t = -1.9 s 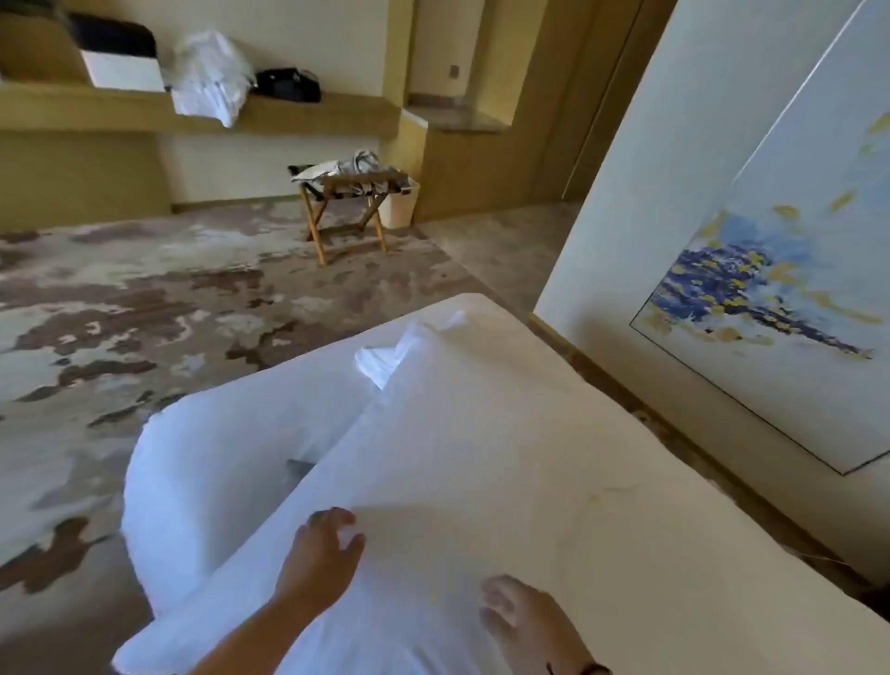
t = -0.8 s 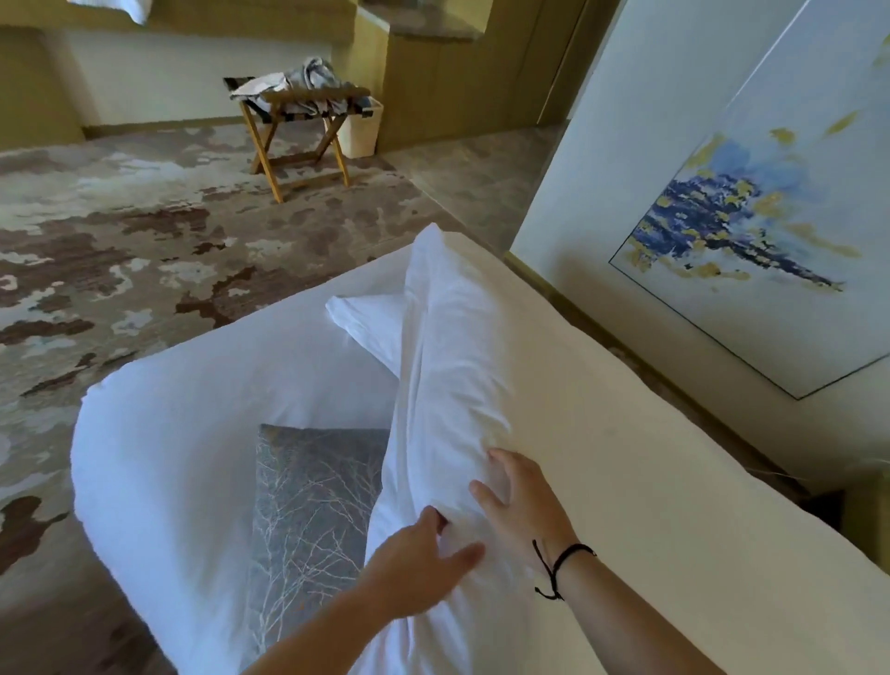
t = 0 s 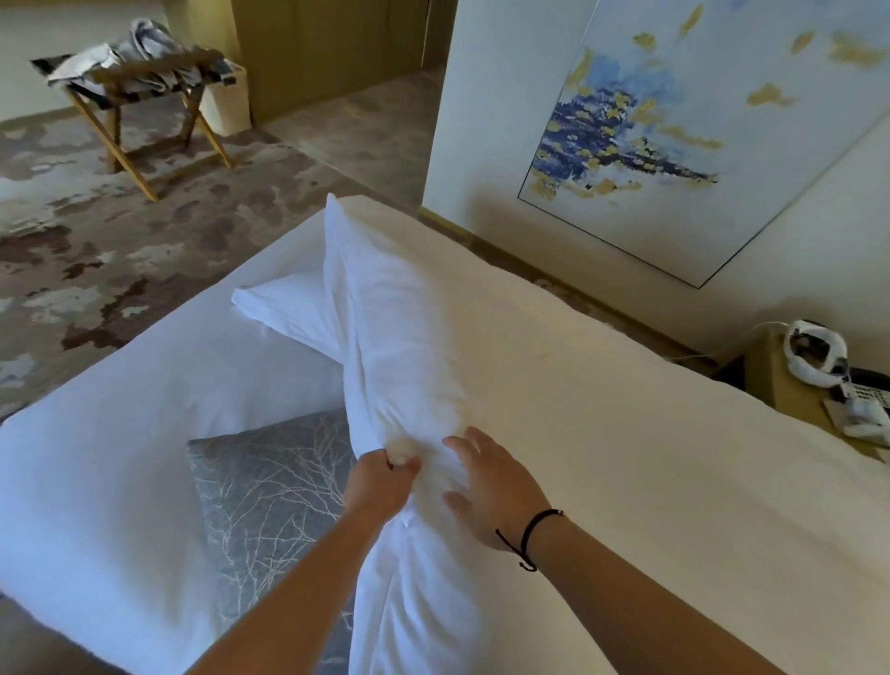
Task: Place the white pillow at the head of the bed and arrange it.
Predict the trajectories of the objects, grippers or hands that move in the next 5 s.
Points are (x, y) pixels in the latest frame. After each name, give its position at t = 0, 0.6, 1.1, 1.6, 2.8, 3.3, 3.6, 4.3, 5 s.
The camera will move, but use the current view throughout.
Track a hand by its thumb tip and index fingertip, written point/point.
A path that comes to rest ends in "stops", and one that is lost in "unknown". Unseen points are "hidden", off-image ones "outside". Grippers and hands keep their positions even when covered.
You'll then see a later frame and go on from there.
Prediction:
large white pillow: (410, 452) (536, 429) (579, 473) (629, 485) outside outside outside outside outside
left hand: (414, 459)/(400, 483) (598, 460)/(582, 469) (605, 452)/(635, 440) (672, 457)/(688, 457) outside outside outside outside outside
right hand: (447, 489)/(447, 434) (567, 557)/(607, 507) (657, 593)/(656, 604) (746, 629)/(746, 647) outside outside outside outside outside

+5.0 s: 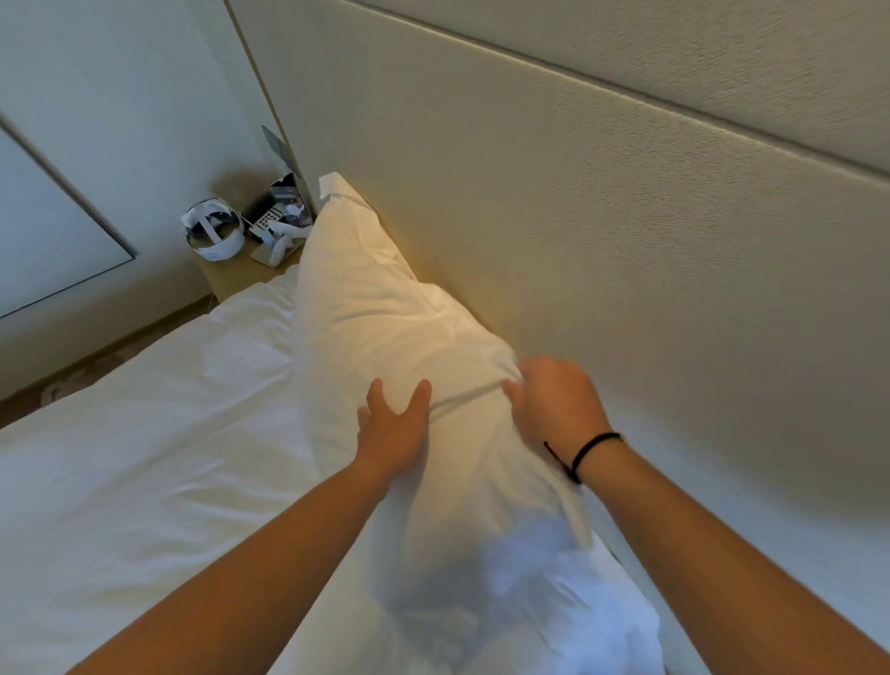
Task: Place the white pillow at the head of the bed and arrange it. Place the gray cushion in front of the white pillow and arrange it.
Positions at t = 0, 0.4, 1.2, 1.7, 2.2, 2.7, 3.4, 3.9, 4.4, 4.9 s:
large white pillow: (431, 418) (422, 426) (429, 437) stops
smaller white pillow: outside outside outside outside outside outside outside (154, 649) (259, 540) (354, 524)
left hand: (424, 382)/(377, 379) (431, 507)/(410, 451) outside outside outside outside outside outside (17, 576)/(3, 628) (297, 571)/(287, 541)
right hand: (507, 378)/(522, 393) (524, 444)/(523, 408) outside outside outside outside outside outside (104, 555)/(153, 445) outside/(339, 591)

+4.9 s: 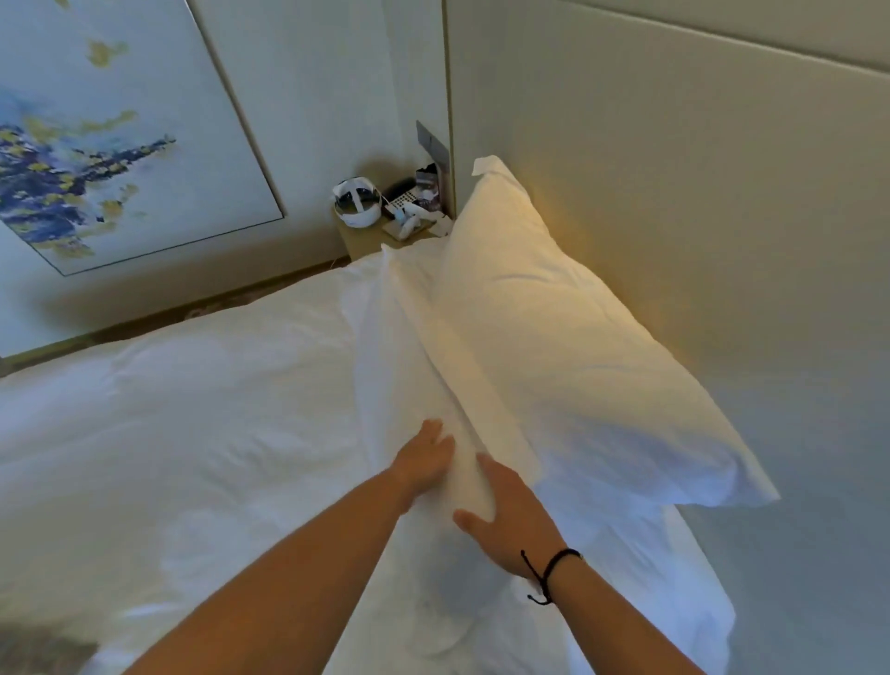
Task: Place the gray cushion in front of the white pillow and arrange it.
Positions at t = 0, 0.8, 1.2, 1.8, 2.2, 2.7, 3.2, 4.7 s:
smaller white pillow: (438, 466) (449, 435) (454, 410) stops
gray cushion with branch pattern: (42, 651) (42, 651) (42, 651) (42, 651) outside outside (130, 454) (336, 416)
left hand: (451, 431)/(436, 416) (325, 576)/(325, 572) outside outside outside outside (189, 550)/(129, 507) (428, 453)/(428, 436)
right hand: (453, 507)/(484, 454) (404, 513)/(416, 465) (185, 642)/(189, 606) outside/(25, 674) outside/(62, 649) outside (147, 464)/(155, 468) (464, 519)/(492, 480)

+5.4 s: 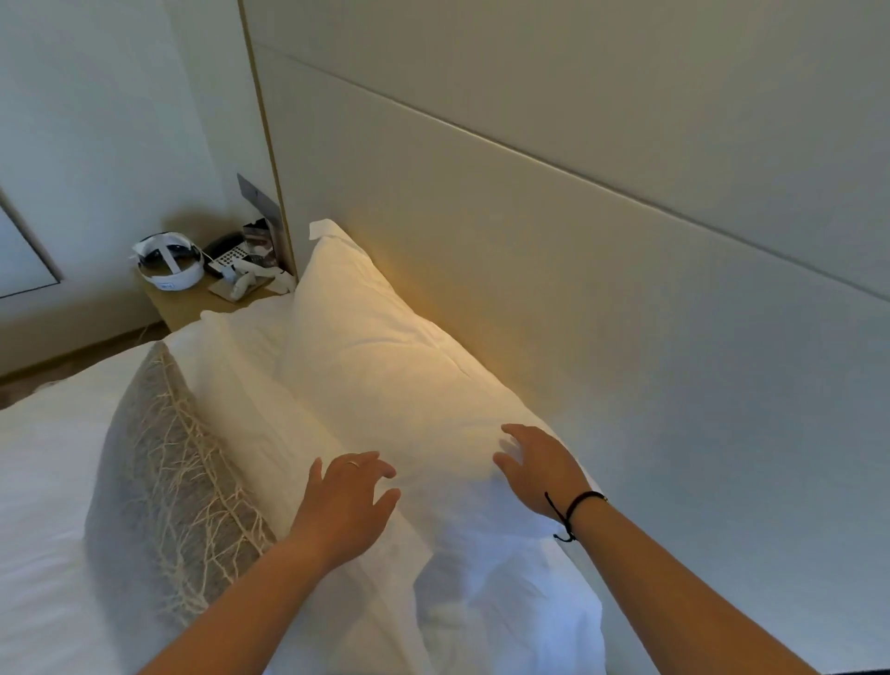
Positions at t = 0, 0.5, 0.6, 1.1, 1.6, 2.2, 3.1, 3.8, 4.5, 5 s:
large white pillow: (410, 397) (419, 394) (416, 388) (403, 387) (389, 388) (424, 394) (427, 398) (383, 381) (346, 350) (346, 334)
left hand: (396, 485)/(395, 470) (440, 389)/(443, 370) (430, 381)/(437, 363) (402, 332)/(406, 316) (358, 299)/(355, 304) (439, 335)/(446, 339) (453, 327)/(448, 327) (376, 275)/(372, 272) (307, 223)/(313, 195) (367, 271)/(369, 281)
right hand: (496, 453)/(505, 430) (462, 392)/(477, 383) (454, 385)/(469, 381) (447, 389)/(474, 380) (452, 372)/(465, 382) (504, 372)/(500, 367) (537, 412)/(524, 418) (400, 303)/(390, 298) (395, 298)/(371, 285) (401, 293)/(380, 286)

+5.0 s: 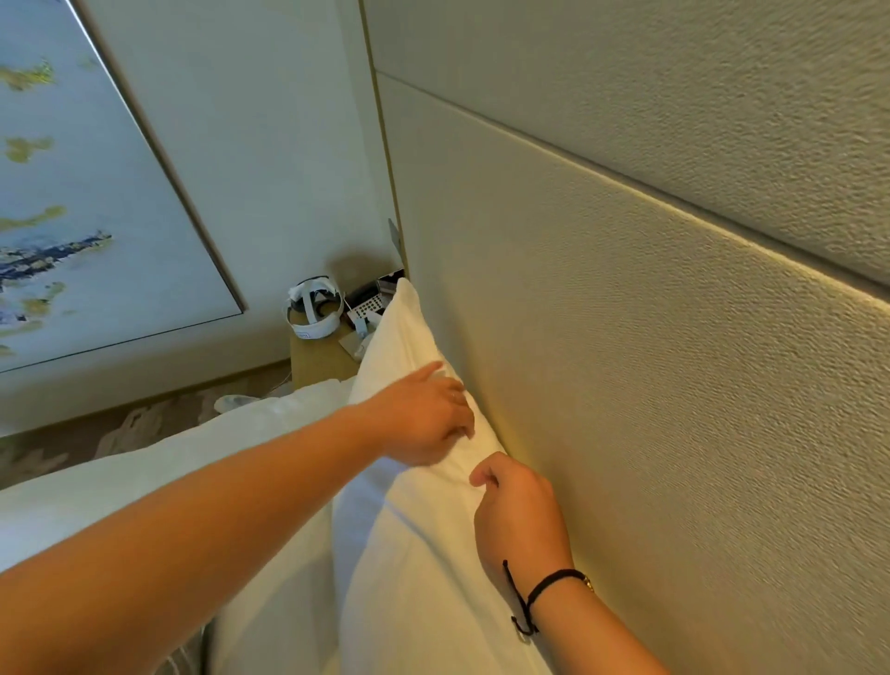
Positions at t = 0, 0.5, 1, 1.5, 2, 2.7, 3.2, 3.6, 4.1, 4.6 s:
large white pillow: (417, 515) (446, 594) (494, 639) outside outside outside stops
smaller white pillow: (278, 598) (278, 598) (278, 598) (278, 598) (278, 598) outside outside outside outside outside
left hand: (461, 431)/(467, 438) (473, 491)/(471, 484) (521, 458)/(516, 455) outside/(622, 658) outside outside outside outside outside outside
right hand: (507, 501)/(471, 481) outside/(534, 653) outside outside outside outside outside outside outside outside

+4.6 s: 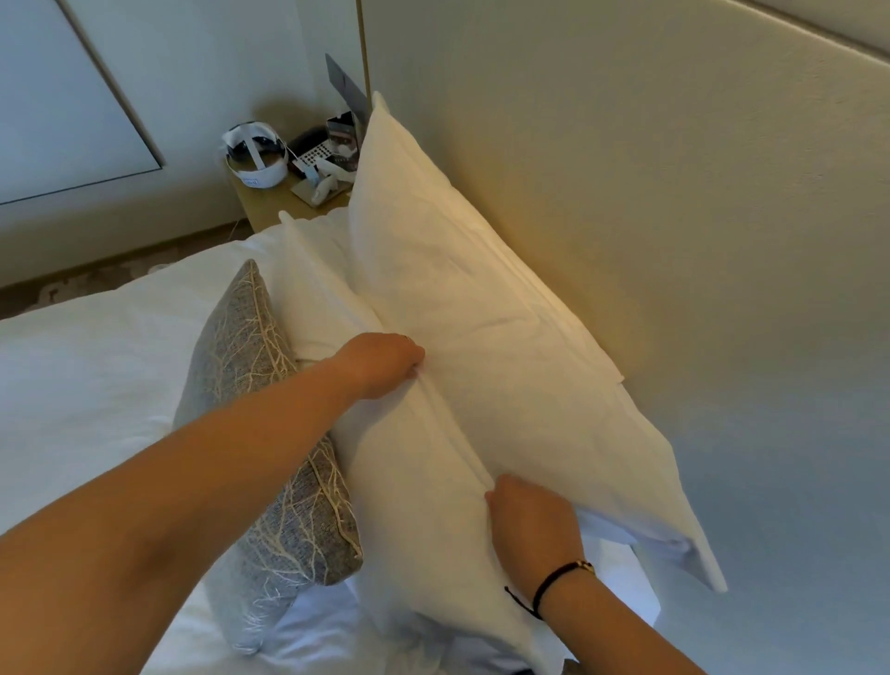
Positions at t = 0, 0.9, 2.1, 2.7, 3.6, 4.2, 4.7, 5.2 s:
smaller white pillow: (410, 452) (365, 438) (349, 400) (369, 419) (379, 434) (369, 422) (395, 443) (399, 449)
left hand: (410, 364)/(407, 371) (357, 349)/(360, 344) (341, 256)/(342, 244) (341, 296)/(303, 266) (320, 319)/(311, 324) (299, 286)/(299, 284) (388, 366)/(401, 367) (389, 358)/(389, 360)
right hand: (497, 548)/(505, 539) (355, 433)/(396, 405) (378, 329)/(368, 331) (351, 417)/(385, 410) (418, 532)/(447, 512) (423, 488)/(424, 490) (466, 500)/(473, 512) (501, 510)/(527, 539)

